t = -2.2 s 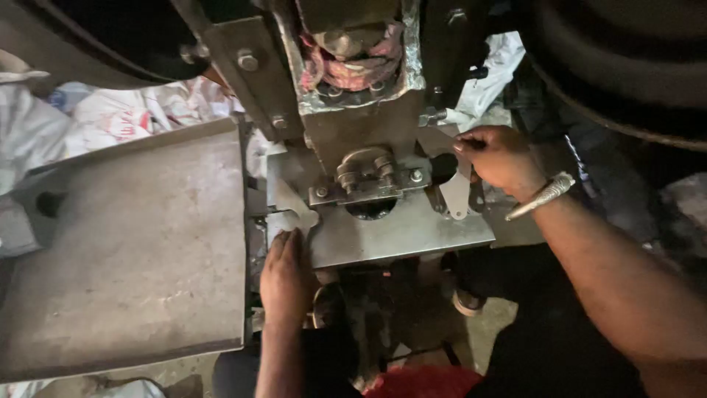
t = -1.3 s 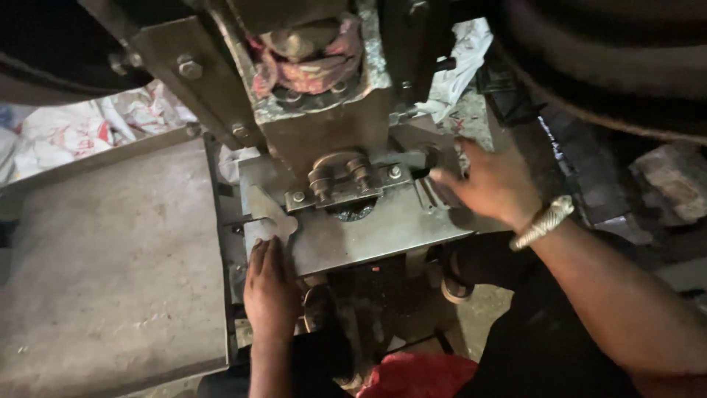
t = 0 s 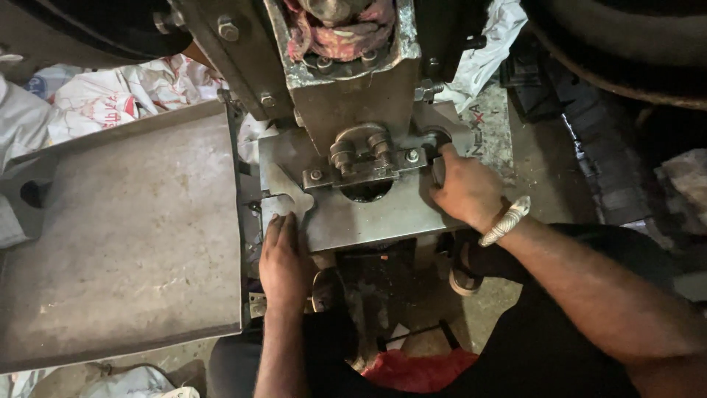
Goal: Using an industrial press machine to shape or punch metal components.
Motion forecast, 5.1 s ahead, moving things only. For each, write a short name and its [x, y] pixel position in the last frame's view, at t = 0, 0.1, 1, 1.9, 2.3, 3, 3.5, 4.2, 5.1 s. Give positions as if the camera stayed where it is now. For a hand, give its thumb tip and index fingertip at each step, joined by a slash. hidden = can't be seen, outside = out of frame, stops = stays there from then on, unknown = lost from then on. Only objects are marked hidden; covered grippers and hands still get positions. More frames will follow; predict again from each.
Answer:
flat notched metal plate: [298, 200] [298, 200] [380, 207] [383, 199] [379, 202] [387, 218] [392, 212] [454, 174] [453, 138]
flat notched metal plate: hidden hidden [293, 204] [293, 204] [293, 204] [293, 204] [293, 204] [371, 201] [379, 204]
left hand: [299, 235]/[290, 213] [296, 234]/[290, 214] [390, 254]/[387, 228] [391, 243]/[386, 217] [388, 244]/[383, 219] [294, 233]/[276, 214] [301, 235]/[292, 213] [385, 239]/[377, 214] [389, 242]/[383, 215]
right hand: [434, 187]/[445, 155] [434, 189]/[452, 150] [458, 155]/[471, 131] [420, 179]/[420, 158] [395, 214]/[384, 199] [383, 209]/[379, 220] [388, 188]/[382, 201] [453, 172]/[455, 170] [401, 215]/[386, 194]

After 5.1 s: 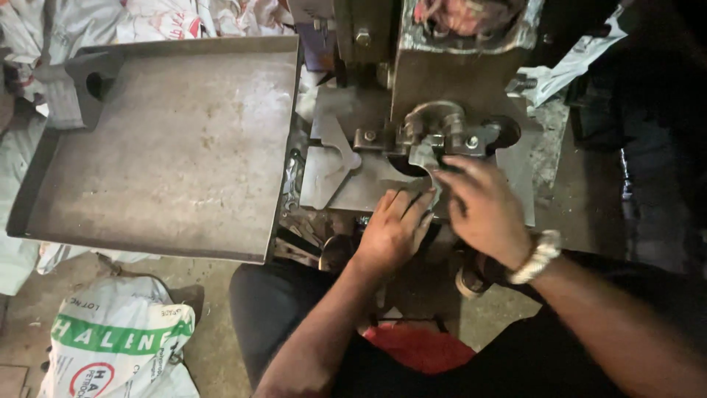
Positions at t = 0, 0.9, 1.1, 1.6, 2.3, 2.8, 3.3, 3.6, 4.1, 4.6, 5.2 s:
flat notched metal plate: [434, 177] [424, 192] [426, 193] [444, 199] [521, 140] [519, 133] [519, 133] [519, 133] [519, 133] [519, 133] hidden
flat notched metal plate: [346, 159] [346, 159] [346, 159] [339, 151] [431, 174] [429, 171] [423, 201] [432, 196] [425, 189] [448, 196] [517, 142]
flat notched metal plate: hidden hidden hidden hidden [341, 156] [341, 156] [341, 156] [341, 156] [341, 156] [423, 182] [432, 174]
left hand: [428, 219]/[430, 190] [335, 186]/[331, 166] [335, 191]/[333, 165] [336, 192]/[339, 169] [426, 220]/[426, 200] [430, 217]/[430, 188] [419, 225]/[416, 199] [341, 187]/[330, 163] [337, 188]/[335, 165] [412, 222]/[415, 194] [427, 219]/[427, 192]
right hand: [448, 195]/[440, 170] [433, 167]/[422, 176] [434, 168]/[423, 176] [459, 187]/[449, 191] [533, 120]/[536, 118] [526, 133]/[536, 124] [437, 215]/[426, 193] [433, 182]/[426, 190] [430, 164]/[420, 175] [462, 182]/[455, 186] [530, 114]/[535, 112]

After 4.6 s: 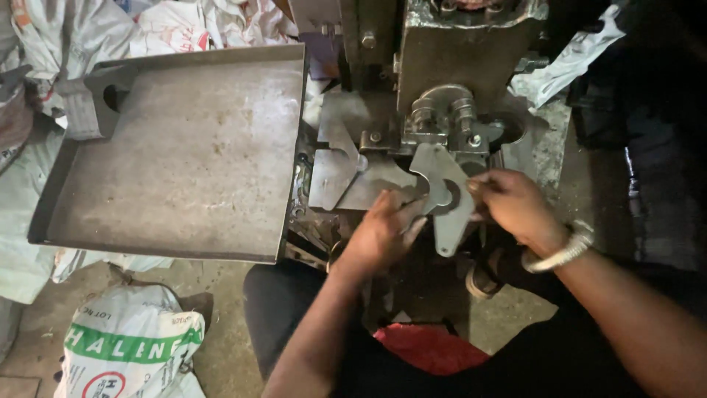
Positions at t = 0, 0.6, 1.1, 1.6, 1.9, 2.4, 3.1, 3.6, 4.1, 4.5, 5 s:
flat notched metal plate: [458, 199] [527, 147] [533, 145] [533, 145] [533, 145] [533, 145] hidden hidden hidden hidden hidden
flat notched metal plate: [434, 185] [443, 177] [440, 180] [441, 214] [434, 192] [438, 198] [539, 151] [530, 141] stops
flat notched metal plate: [351, 163] [351, 163] [351, 163] [351, 163] [351, 163] [358, 167] [439, 178] [438, 178] [425, 203] [432, 191] [436, 196]
left hand: [423, 224]/[427, 197] [438, 222]/[438, 195] [441, 221]/[440, 194] [355, 188]/[350, 168] [351, 197]/[342, 173] [358, 199]/[362, 178] [435, 225]/[438, 197] [434, 224]/[438, 199] [399, 218]/[393, 186] [350, 195]/[346, 179] [361, 202]/[362, 183]
right hand: [472, 186]/[466, 191] [539, 119]/[544, 118] [466, 201]/[455, 175] [440, 206]/[435, 214] [438, 172]/[430, 183] [445, 173]/[436, 185] [550, 136]/[549, 136] [507, 155]/[510, 150] [442, 222]/[432, 210] [440, 176]/[430, 186] [446, 179]/[435, 187]

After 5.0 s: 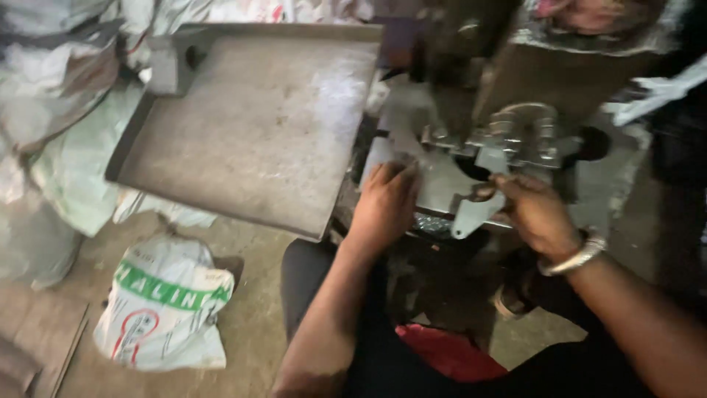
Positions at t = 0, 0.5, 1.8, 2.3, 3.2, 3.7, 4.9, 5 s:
flat notched metal plate: [490, 193] [608, 184] [625, 143] [625, 143] hidden hidden hidden hidden
flat notched metal plate: [409, 158] [508, 175] [498, 212] [496, 190] [563, 144] hidden hidden hidden
stack of punched metal plates: [609, 163] [609, 163] [609, 163] [609, 163] [609, 163] [591, 146] [605, 146] [589, 145]
left hand: [411, 189]/[415, 170] [495, 214]/[503, 189] [419, 187]/[409, 160] [418, 170]/[418, 162] [499, 226]/[501, 219] [530, 158]/[540, 129] [544, 152]/[571, 131] [548, 158]/[550, 112]
right hand: [504, 177]/[490, 183] [621, 173]/[614, 171] [501, 206]/[494, 214] [504, 163]/[489, 177] [583, 124]/[582, 124] [616, 110]/[615, 94] [578, 141]/[566, 116] [574, 148]/[571, 116]

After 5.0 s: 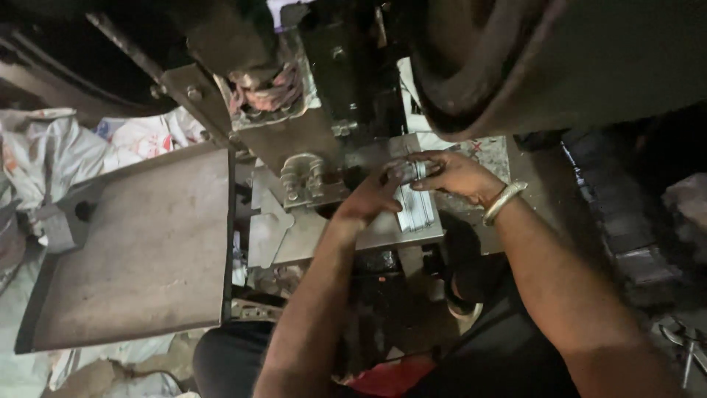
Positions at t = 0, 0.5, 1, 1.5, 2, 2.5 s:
left hand: [404, 200]/[397, 162] [402, 177]/[405, 165] [413, 184]/[409, 172] [411, 187]/[413, 169] [367, 175]/[398, 159] [391, 368]/[402, 312]
right hand: [416, 187]/[408, 162] [417, 191]/[414, 153] [416, 193]/[417, 169] [415, 192]/[421, 165] [392, 189]/[437, 171] [413, 197]/[441, 187]

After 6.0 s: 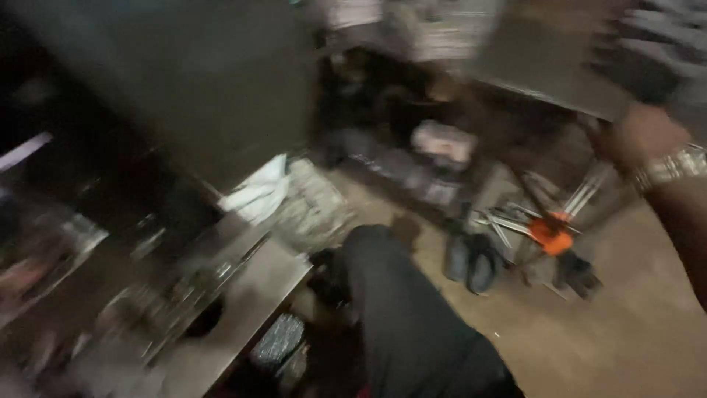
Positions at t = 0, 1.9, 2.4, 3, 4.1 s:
left hand: outside/[325, 383] outside outside outside outside
right hand: [598, 154]/[615, 150] [272, 340]/[278, 318] outside/[156, 377] outside outside

